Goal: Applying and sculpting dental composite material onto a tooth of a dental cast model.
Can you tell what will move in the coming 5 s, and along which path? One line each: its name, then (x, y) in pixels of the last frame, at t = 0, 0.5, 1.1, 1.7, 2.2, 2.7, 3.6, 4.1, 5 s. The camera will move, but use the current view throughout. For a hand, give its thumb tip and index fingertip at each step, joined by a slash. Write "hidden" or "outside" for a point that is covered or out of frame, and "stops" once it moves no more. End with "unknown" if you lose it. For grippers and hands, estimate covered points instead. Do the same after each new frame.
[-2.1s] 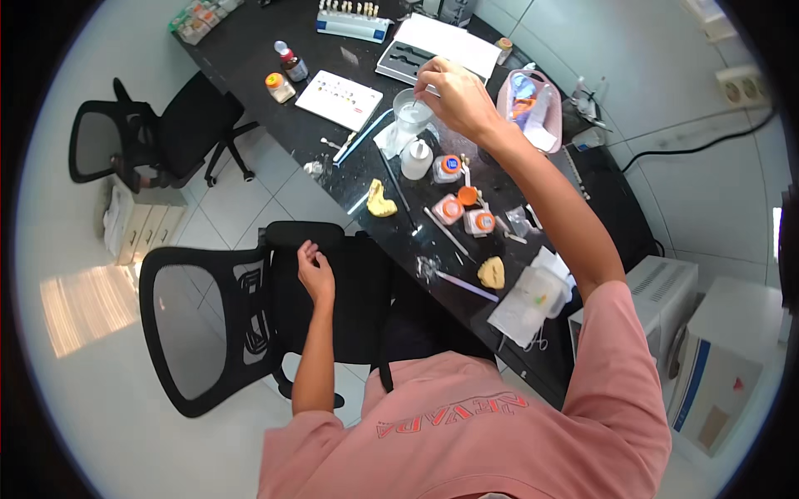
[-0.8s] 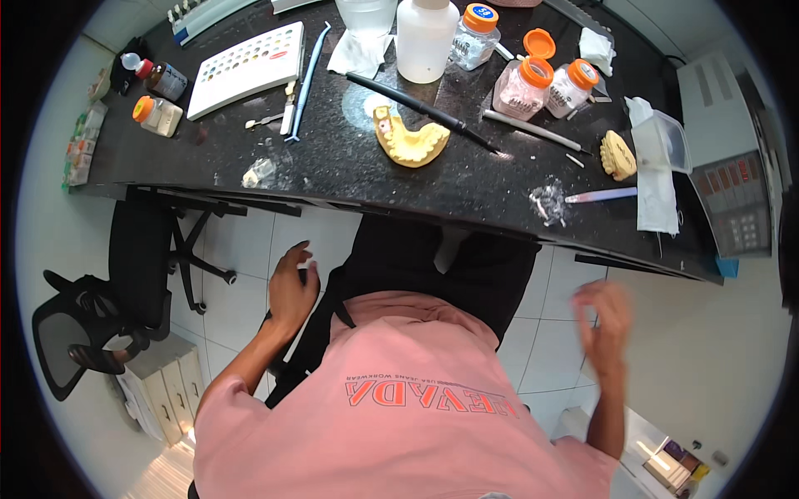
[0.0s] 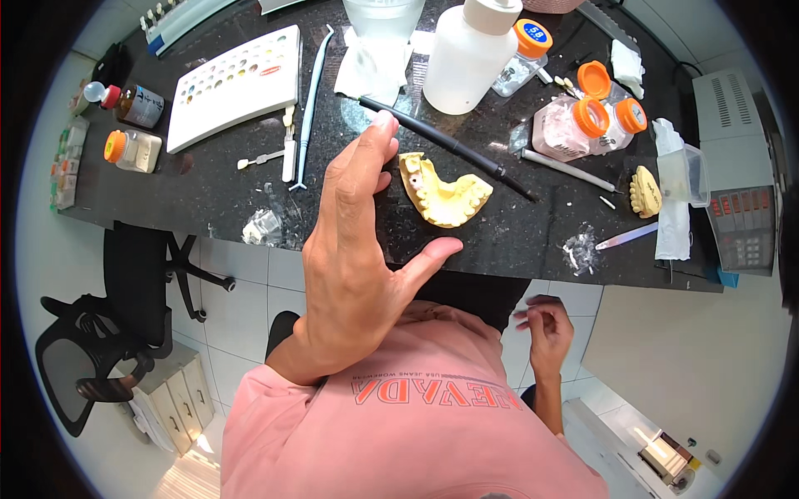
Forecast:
yellow lower dental cast with crown: (443, 196) (455, 206) (466, 197) (466, 194) (466, 193) (464, 190) (454, 196) (457, 190) (328, 184)
black-handled dental brush: (449, 146) (449, 146) (449, 146) (449, 146) (449, 146) (449, 146) (472, 141) (622, 324) hidden
thin metal pin: (517, 324) (501, 212) (473, 230) (468, 228) (466, 226) (468, 222) (468, 208) (488, 209) (361, 231)
left hand: (453, 244)/(387, 115) (430, 232)/(386, 154) (434, 233)/(426, 210) (430, 232)/(424, 207) (428, 228)/(424, 205) (437, 229)/(426, 208) (441, 239)/(421, 219) (436, 236)/(470, 127) (363, 233)/(302, 127)
right hand: (534, 307)/(531, 310) (528, 227)/(540, 212) (491, 233)/(505, 221) (483, 231)/(496, 219) (479, 226)/(491, 214) (468, 228)/(483, 205) (522, 170)/(516, 142) (607, 303)/(639, 294) unknown

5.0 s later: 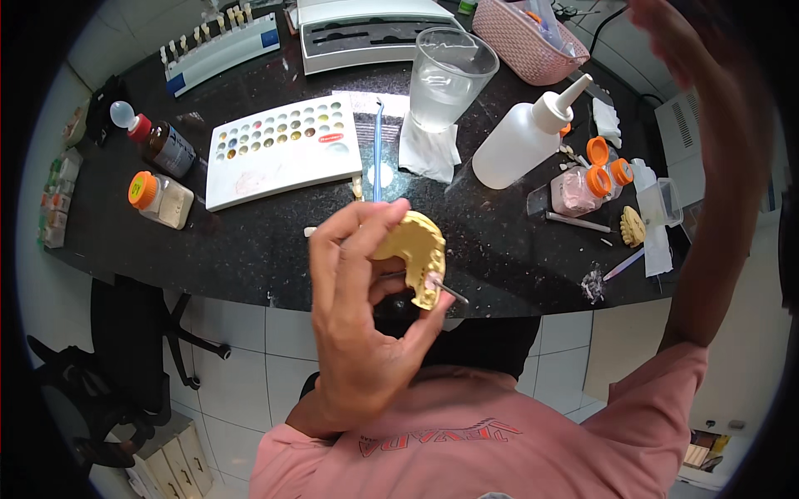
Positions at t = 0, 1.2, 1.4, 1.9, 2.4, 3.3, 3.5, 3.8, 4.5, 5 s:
yellow lower dental cast with crown: (418, 253) (445, 258) (444, 258) (443, 255) (446, 254) (446, 257) (446, 257) (444, 255) (455, 258) (455, 257)
black-handled dental brush: hidden (536, 329) (533, 331) (521, 352) (533, 353) (527, 326) (526, 325) (540, 329) (528, 322) (526, 321)
thin metal pin: (451, 292) (477, 279) (476, 281) (483, 273) (485, 271) (485, 281) (485, 281) (466, 292) (467, 303) (471, 301)
left hand: (440, 295)/(405, 202) (445, 300)/(440, 215) (443, 301)/(439, 214) (450, 293)/(441, 210) (451, 291)/(445, 212) (443, 295)/(448, 215) (441, 294)/(447, 215) (438, 294)/(444, 213) (422, 283)/(463, 219) (423, 285)/(462, 221)
right hand: (609, 24)/(599, 9) (520, 328)/(539, 319) (518, 330)/(536, 319) (510, 363)/(521, 354) (516, 362)/(523, 348) (516, 335)/(530, 323) (515, 335)/(530, 322) (539, 351)/(559, 329) (516, 332)/(533, 316) (518, 328)/(535, 316)

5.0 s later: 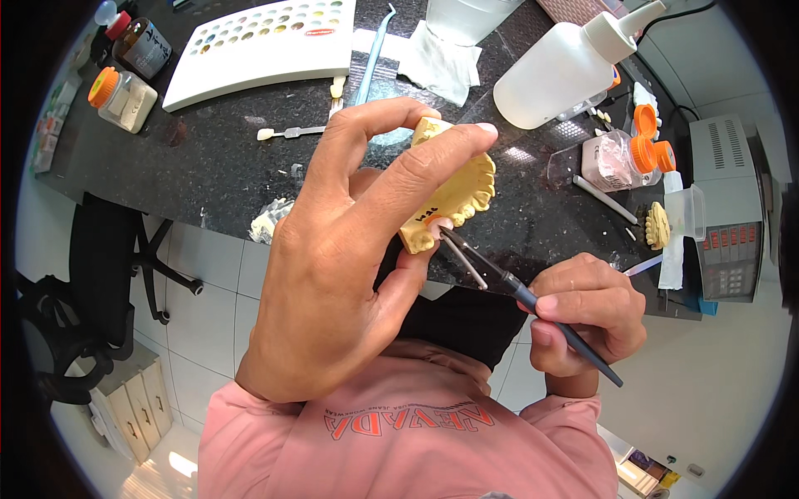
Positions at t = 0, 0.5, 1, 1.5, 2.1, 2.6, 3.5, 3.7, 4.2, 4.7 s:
black-handled dental brush: (534, 304) (541, 301) (540, 303) (542, 306) (537, 307) (538, 308) (540, 310) (541, 317) (556, 302) (551, 300)
thin metal pin: (464, 261) (468, 261) (466, 253) (455, 237) (462, 228) (471, 230) (488, 239) (492, 238) (473, 260) (474, 261)
left hand: (402, 227)/(473, 143) (403, 229)/(472, 141) (406, 233)/(461, 127) (419, 247)/(446, 121) (424, 252)/(441, 124) (425, 252)/(440, 126) (434, 250)/(450, 132) (436, 250)/(448, 129) (414, 246)/(457, 117) (413, 248)/(456, 120)
right hand: (519, 313)/(549, 301) (527, 305)/(553, 294) (526, 317)/(561, 305) (518, 317)/(554, 303) (522, 315)/(553, 307) (524, 314)/(553, 307) (527, 315)/(552, 306) (538, 342)/(566, 328) (544, 310)/(560, 296) (530, 309)/(553, 294)

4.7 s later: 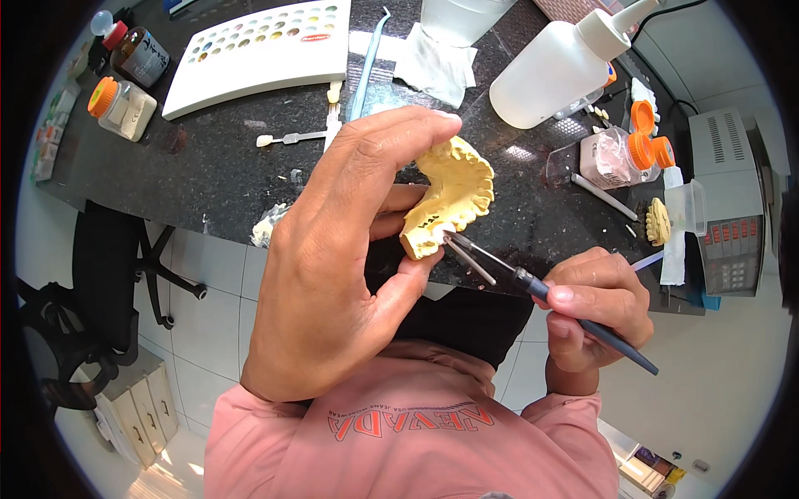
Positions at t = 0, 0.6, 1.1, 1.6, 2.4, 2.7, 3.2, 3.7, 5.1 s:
yellow lower dental cast with crown: (453, 197) (450, 191) (525, 293) (551, 320) (538, 305) (537, 306) (568, 281) (540, 232) (494, 228)
black-handled dental brush: (549, 298) (570, 290) (672, 298) (668, 279) (650, 276) (650, 277) (747, 295) (576, 235) (623, 182)
thin metal pin: (471, 261) (474, 253) (492, 235) (575, 262) (572, 256) (572, 258) (715, 228) hidden hidden
left hand: (411, 249)/(450, 122) (424, 250)/(439, 113) (549, 402)/(491, 175) (556, 399)/(540, 228) (544, 357)/(537, 212) (538, 355)/(537, 211) (536, 355)/(556, 172) (523, 319)/(501, 111) (402, 250)/(476, 179)
right hand: (529, 307)/(551, 292) (573, 312)/(591, 295) (598, 346)/(625, 259) (598, 292)/(597, 265) (581, 283)/(590, 269) (581, 285)/(589, 271) (728, 224)/(714, 221) (543, 223)/(557, 214) (543, 293)/(601, 225)

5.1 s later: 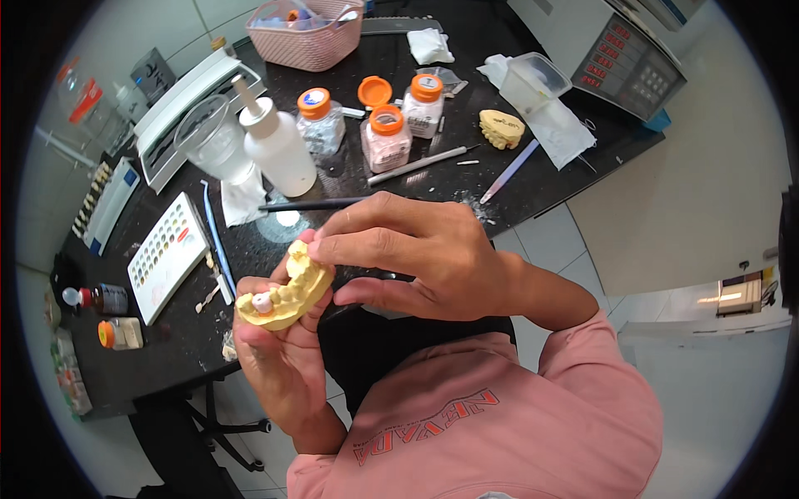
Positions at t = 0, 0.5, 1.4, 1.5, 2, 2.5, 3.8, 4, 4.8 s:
yellow lower dental cast with crown: (287, 291) (396, 190) (438, 186) (439, 189) (439, 187) (444, 185) (467, 186) (478, 187) (449, 189)
yellow upper dental cast: (501, 128) (499, 136) (493, 156) (488, 160) (484, 166) (484, 167) (504, 145) (506, 153) (513, 163)
left hand: (233, 336)/(271, 271) (420, 204)/(367, 160) (467, 209)/(395, 149) (472, 213)/(393, 151) (476, 217)/(399, 150) (483, 219)/(405, 147) (489, 216)/(409, 142) (508, 220)/(421, 145) (458, 208)/(414, 148)
right hand: (346, 300)/(315, 249) (479, 183)/(481, 113) (504, 204)/(490, 118) (499, 207)/(486, 122) (495, 215)/(480, 127) (498, 217)/(479, 127) (538, 152)/(484, 107) (533, 187)/(483, 117) (519, 218)/(508, 110)

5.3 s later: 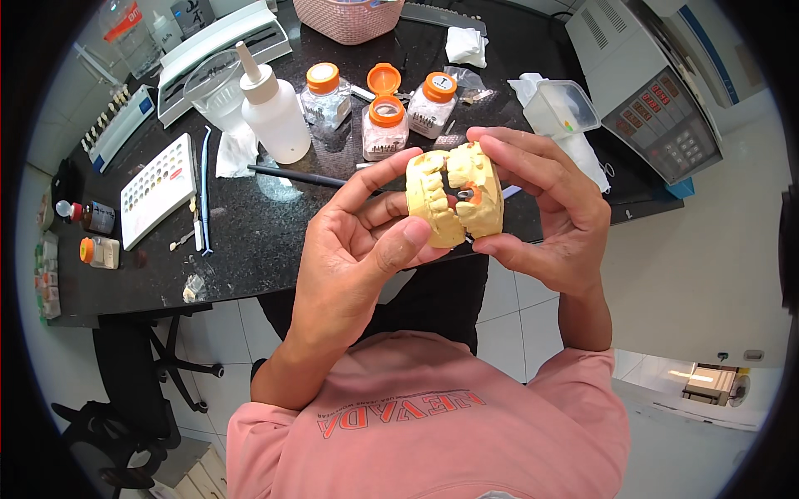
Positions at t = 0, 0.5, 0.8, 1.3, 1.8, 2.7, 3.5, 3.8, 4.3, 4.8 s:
yellow lower dental cast with crown: (431, 200) (436, 201) (444, 200) (455, 198) (457, 209) (452, 209) (444, 218) (430, 216) (419, 204) (416, 206)
yellow upper dental cast: (477, 190) (480, 188) (489, 194) (503, 200) (504, 206) (498, 202) (492, 213) (483, 210) (471, 194) (453, 190)
left hand: (428, 217)/(413, 156) (430, 209)/(419, 157) (444, 233)/(424, 153) (461, 267)/(421, 143) (466, 269)/(422, 159) (462, 268)/(415, 161) (454, 273)/(411, 171) (443, 271)/(401, 175) (442, 260)/(385, 171) (456, 259)/(371, 179)
right hand: (472, 247)/(484, 144) (473, 247)/(488, 138) (478, 255)/(500, 153) (486, 258)/(513, 197) (504, 269)/(532, 191) (493, 252)/(515, 175) (491, 265)/(511, 189) (490, 259)/(505, 179) (473, 250)/(483, 180) (422, 270)/(461, 161)

